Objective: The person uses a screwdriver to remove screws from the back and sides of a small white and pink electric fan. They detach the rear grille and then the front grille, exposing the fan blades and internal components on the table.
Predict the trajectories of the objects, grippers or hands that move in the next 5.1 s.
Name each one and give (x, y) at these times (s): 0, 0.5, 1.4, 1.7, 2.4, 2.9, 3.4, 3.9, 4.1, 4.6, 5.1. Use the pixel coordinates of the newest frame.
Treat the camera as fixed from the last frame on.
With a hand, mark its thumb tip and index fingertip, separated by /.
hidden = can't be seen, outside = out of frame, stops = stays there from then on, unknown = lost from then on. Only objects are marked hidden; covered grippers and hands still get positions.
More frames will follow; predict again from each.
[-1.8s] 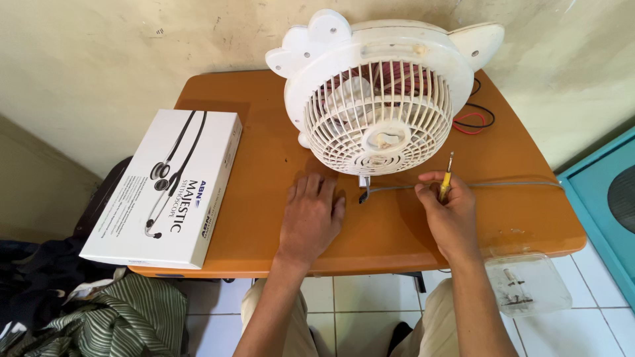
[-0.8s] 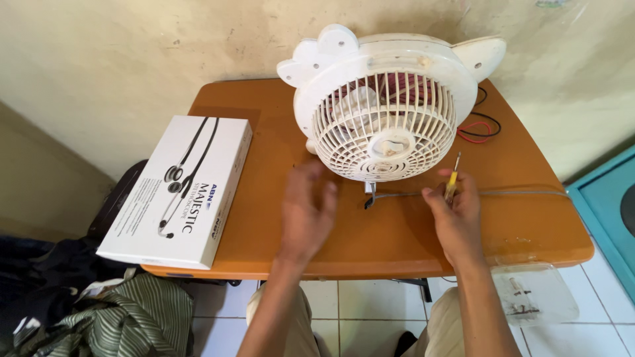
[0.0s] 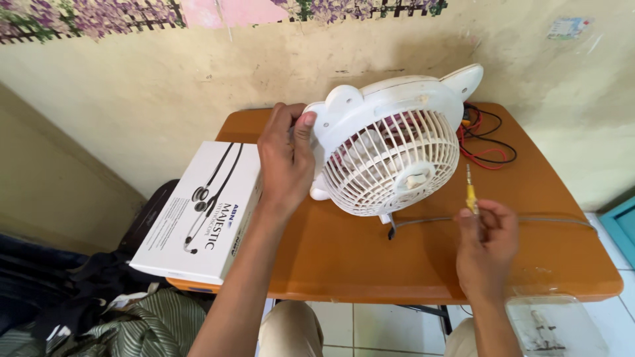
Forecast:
white and pink electric fan: (385, 145) (380, 124) (385, 139) (384, 130) (382, 148) (384, 149) (386, 149) (395, 157) (395, 162) (405, 177) (401, 203)
yellow screwdriver with clear handle: (471, 198) (349, 143) (409, 124) (354, 145) (352, 175) (354, 176) (351, 188) (351, 218) (353, 227) (360, 264) hidden
left hand: (309, 110)/(312, 116) (298, 73)/(304, 78) (380, 62)/(368, 65) (353, 69)/(334, 95) (320, 116)/(328, 121) (322, 123)/(333, 127) (320, 147)/(329, 132) (324, 173)/(328, 152) (322, 187)/(324, 165) (342, 245)/(333, 212) (336, 283)/(329, 258)
right hand: (465, 208)/(479, 199) (351, 159)/(356, 139) (412, 138)/(420, 126) (359, 167)/(365, 149) (360, 190)/(364, 176) (357, 192)/(365, 175) (366, 204)/(355, 190) (342, 225)/(358, 215) (343, 231)/(354, 217) (345, 264)/(350, 256) (350, 300)/(346, 288)

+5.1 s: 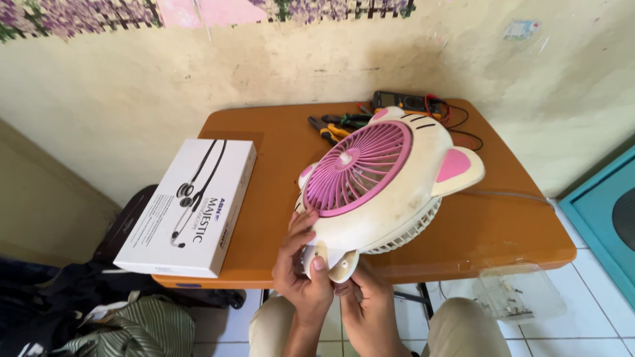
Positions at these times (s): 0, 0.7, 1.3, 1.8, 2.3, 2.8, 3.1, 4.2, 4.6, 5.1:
white and pink electric fan: (377, 183) (405, 193) (411, 190) (405, 190) (414, 195) (409, 192) (387, 206) (376, 162) (352, 161) (348, 161)
yellow screwdriver with clear handle: hidden hidden hidden hidden (448, 320) (466, 318) (476, 262) (412, 174) (420, 114) (389, 144)
left hand: (321, 255)/(314, 236) (385, 259)/(365, 242) (379, 282)/(406, 229) (390, 285)/(412, 225) (380, 280)/(419, 230) (373, 259)/(396, 211) (300, 235)/(325, 171) (363, 110)/(364, 97) (355, 106)/(355, 92) (357, 116)/(364, 94)
right hand: (335, 276)/(330, 265) (364, 275)/(365, 252) (370, 283)/(379, 263) (361, 294)/(367, 269) (452, 320)/(456, 306) (466, 319)/(454, 309) (475, 275)/(467, 254) (404, 180)/(413, 168) (411, 113)/(419, 98) (394, 158)/(396, 141)

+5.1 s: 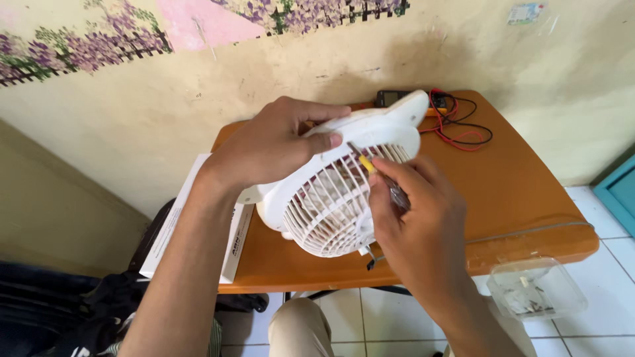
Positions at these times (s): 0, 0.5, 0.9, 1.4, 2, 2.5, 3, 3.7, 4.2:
yellow screwdriver with clear handle: (370, 167) (355, 150) (355, 149) (364, 148) (367, 149) (371, 152) (368, 154) (361, 152) (367, 157)
left hand: (338, 140)/(346, 115) (326, 126)/(334, 108) (325, 128)/(333, 108) (326, 127)/(333, 106) (326, 125)/(334, 104) (330, 125)/(342, 106) (334, 126)/(344, 108) (331, 129)/(343, 111) (325, 121)/(344, 114)
right hand: (375, 180)/(377, 163) (361, 164)/(360, 148) (359, 157)/(363, 147) (362, 155)/(373, 147) (353, 156)/(371, 143) (384, 148)/(384, 155) (371, 164)/(374, 163) (367, 168)/(362, 152) (371, 167)/(375, 155)

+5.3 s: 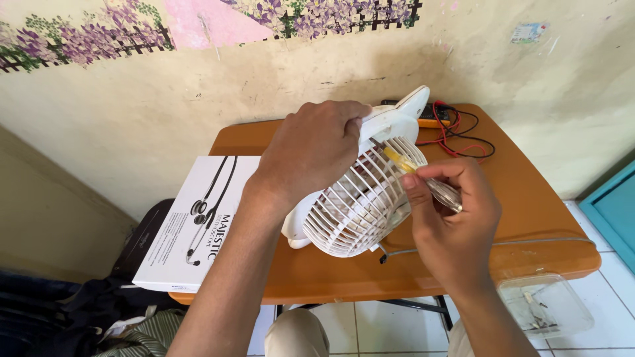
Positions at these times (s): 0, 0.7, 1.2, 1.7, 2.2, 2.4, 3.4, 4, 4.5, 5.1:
right hand: (407, 170)/(421, 171) (401, 181)/(406, 170) (426, 175)/(437, 159) (418, 175)/(455, 157) (417, 178)/(443, 153) (406, 182)/(434, 157) (406, 173)/(422, 157) (402, 172)/(427, 144) (400, 172)/(424, 139) (408, 166)/(422, 139)

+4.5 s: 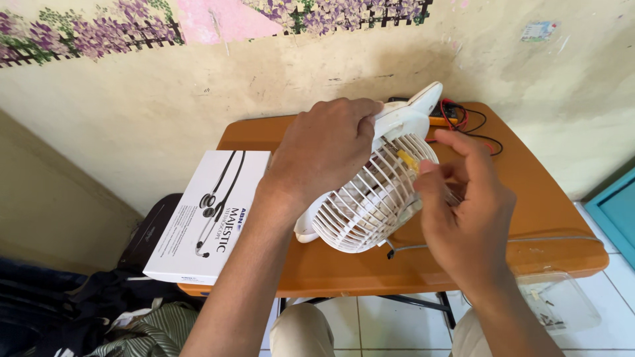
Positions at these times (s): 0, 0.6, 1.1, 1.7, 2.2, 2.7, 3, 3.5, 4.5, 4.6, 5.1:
yellow screwdriver with clear handle: (409, 160) (409, 161) (414, 165) (412, 164) (413, 164) (411, 158) (420, 155) (417, 153) (438, 152) (440, 155) (488, 158)
right hand: (416, 169)/(441, 137) (424, 164)/(439, 137) (405, 170)/(425, 149) (406, 170)/(415, 156) (404, 169)/(414, 153) (407, 160)/(417, 145) (413, 161)/(423, 148) (410, 156)/(421, 145) (429, 162)/(438, 146) (429, 162)/(440, 146) (481, 165)/(490, 150)

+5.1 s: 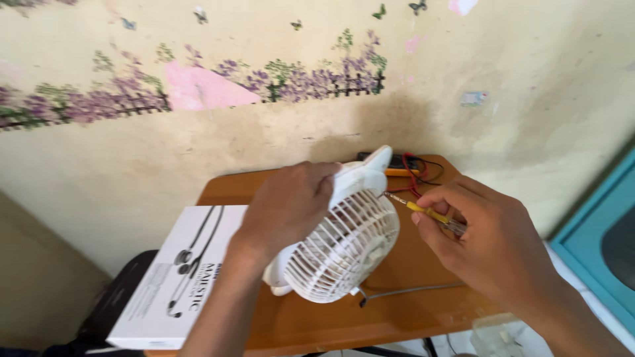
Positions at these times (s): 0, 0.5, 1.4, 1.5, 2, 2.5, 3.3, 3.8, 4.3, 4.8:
white and pink electric fan: (332, 232) (307, 218) (361, 236) (359, 238) (351, 236) (353, 233) (354, 236) (347, 223) (350, 227) (350, 231)
yellow screwdriver with clear handle: (425, 211) (510, 308) (520, 312) (502, 293) (424, 220) (422, 214) (431, 231) (424, 207) stops
left hand: (327, 181)/(337, 171) (289, 171)/(291, 159) (362, 193)/(370, 182) (359, 195)/(353, 189) (396, 183)/(396, 174) (397, 182)/(396, 176) (395, 183)/(392, 177) (387, 166)/(385, 164) (387, 170)/(390, 166) (393, 168)/(381, 174)
right hand: (419, 217)/(426, 204) (507, 311)/(516, 308) (528, 336)/(523, 303) (507, 317)/(503, 286) (430, 232)/(429, 215) (426, 226)/(427, 212) (433, 242)/(439, 232) (425, 224)/(428, 210) (425, 221)/(433, 218) (441, 217)/(433, 215)

